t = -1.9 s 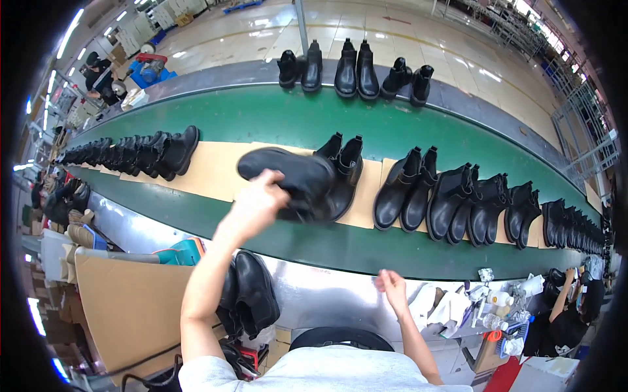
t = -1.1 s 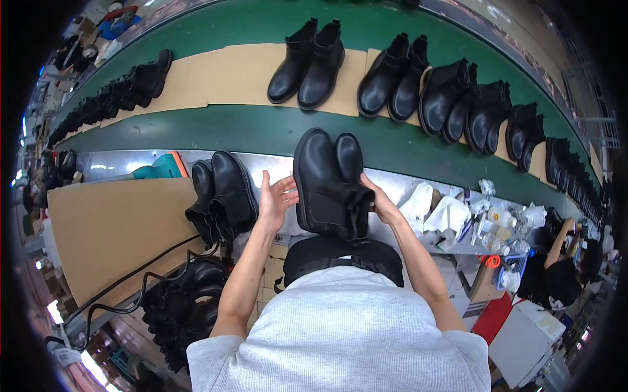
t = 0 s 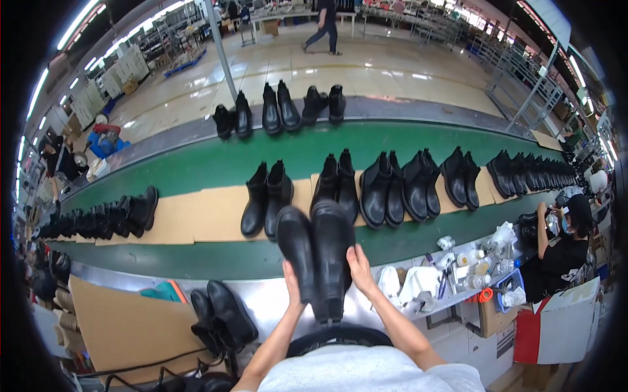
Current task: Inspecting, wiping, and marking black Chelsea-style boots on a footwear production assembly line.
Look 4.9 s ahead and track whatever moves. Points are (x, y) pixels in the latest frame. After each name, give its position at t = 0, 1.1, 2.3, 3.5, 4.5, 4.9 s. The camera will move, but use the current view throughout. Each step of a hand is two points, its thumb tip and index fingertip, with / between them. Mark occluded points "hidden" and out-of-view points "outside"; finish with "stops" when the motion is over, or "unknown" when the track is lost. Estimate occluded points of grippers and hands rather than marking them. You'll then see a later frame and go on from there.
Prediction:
black Chelsea boot: (297, 255) (303, 276) (307, 278) (297, 292) (290, 273) (208, 225)
black Chelsea boot: (332, 255) (367, 267) (338, 271) (361, 280) (322, 281) (234, 232)
left hand: (285, 261)/(299, 250) (294, 286)/(299, 278) (294, 281)/(300, 280) (302, 260)/(300, 246) (310, 288)/(299, 289) (202, 247)/(201, 250)
right hand: (352, 249)/(351, 249) (375, 240)/(352, 248) (353, 266)/(342, 271) (352, 259)/(333, 253) (327, 294)/(331, 292) (329, 293)/(328, 280)

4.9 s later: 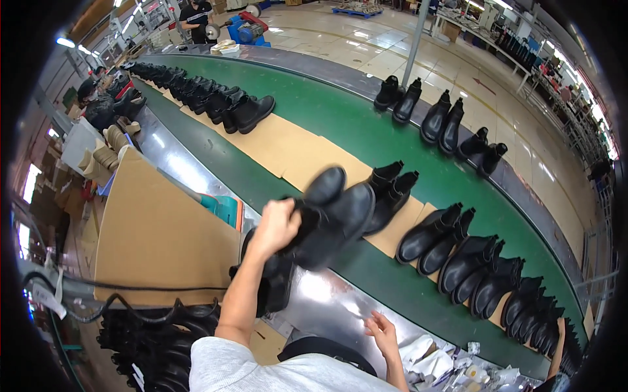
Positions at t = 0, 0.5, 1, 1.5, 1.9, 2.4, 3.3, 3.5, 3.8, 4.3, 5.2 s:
black Chelsea boot: (316, 196) (274, 129) (267, 128) stops
black Chelsea boot: (339, 223) (286, 140) (278, 138) stops
black Chelsea boot: (392, 201) (392, 201) (382, 203) (351, 297) (345, 306) (372, 319) (365, 295) (353, 302) (352, 307) (358, 306) (384, 273)
black Chelsea boot: (381, 180) (381, 180) (369, 190) (389, 290) (371, 314) (394, 306) (404, 319) (411, 334) (407, 339) (409, 337) (421, 300)
left hand: (296, 213)/(291, 214) (272, 147)/(263, 134) (384, 184)/(378, 178) (356, 299)/(371, 297) (336, 287)/(336, 280) (343, 282)/(357, 295) (356, 280)/(362, 275) (364, 322)/(368, 303) (355, 323)/(358, 315) (348, 290)/(360, 295) (360, 276)/(360, 282)
right hand: (366, 325)/(373, 312) (370, 341)/(376, 333) (359, 339)/(383, 322) (390, 321)/(400, 311) (394, 315)/(382, 314) (395, 318)/(379, 314) (419, 320)/(408, 306) (419, 323)/(402, 313) (418, 332)/(396, 325) (423, 322)/(402, 319) (423, 303)/(408, 303)

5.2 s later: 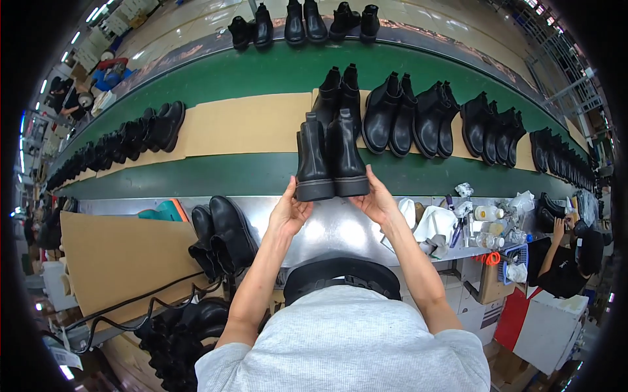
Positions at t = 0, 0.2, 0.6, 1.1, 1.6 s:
black Chelsea boot: (313, 162) (313, 163) (311, 186) (315, 174) (302, 191)
black Chelsea boot: (346, 157) (348, 159) (353, 203) (386, 213) (386, 213)
left hand: (292, 178)/(299, 184) (293, 181)/(300, 187) (292, 198)/(304, 201) (306, 215)/(276, 188) (308, 217)/(307, 181)
right hand: (370, 166)/(356, 175) (369, 168)/(355, 177) (369, 201)/(359, 204) (329, 200)/(340, 175) (398, 210)/(413, 212)

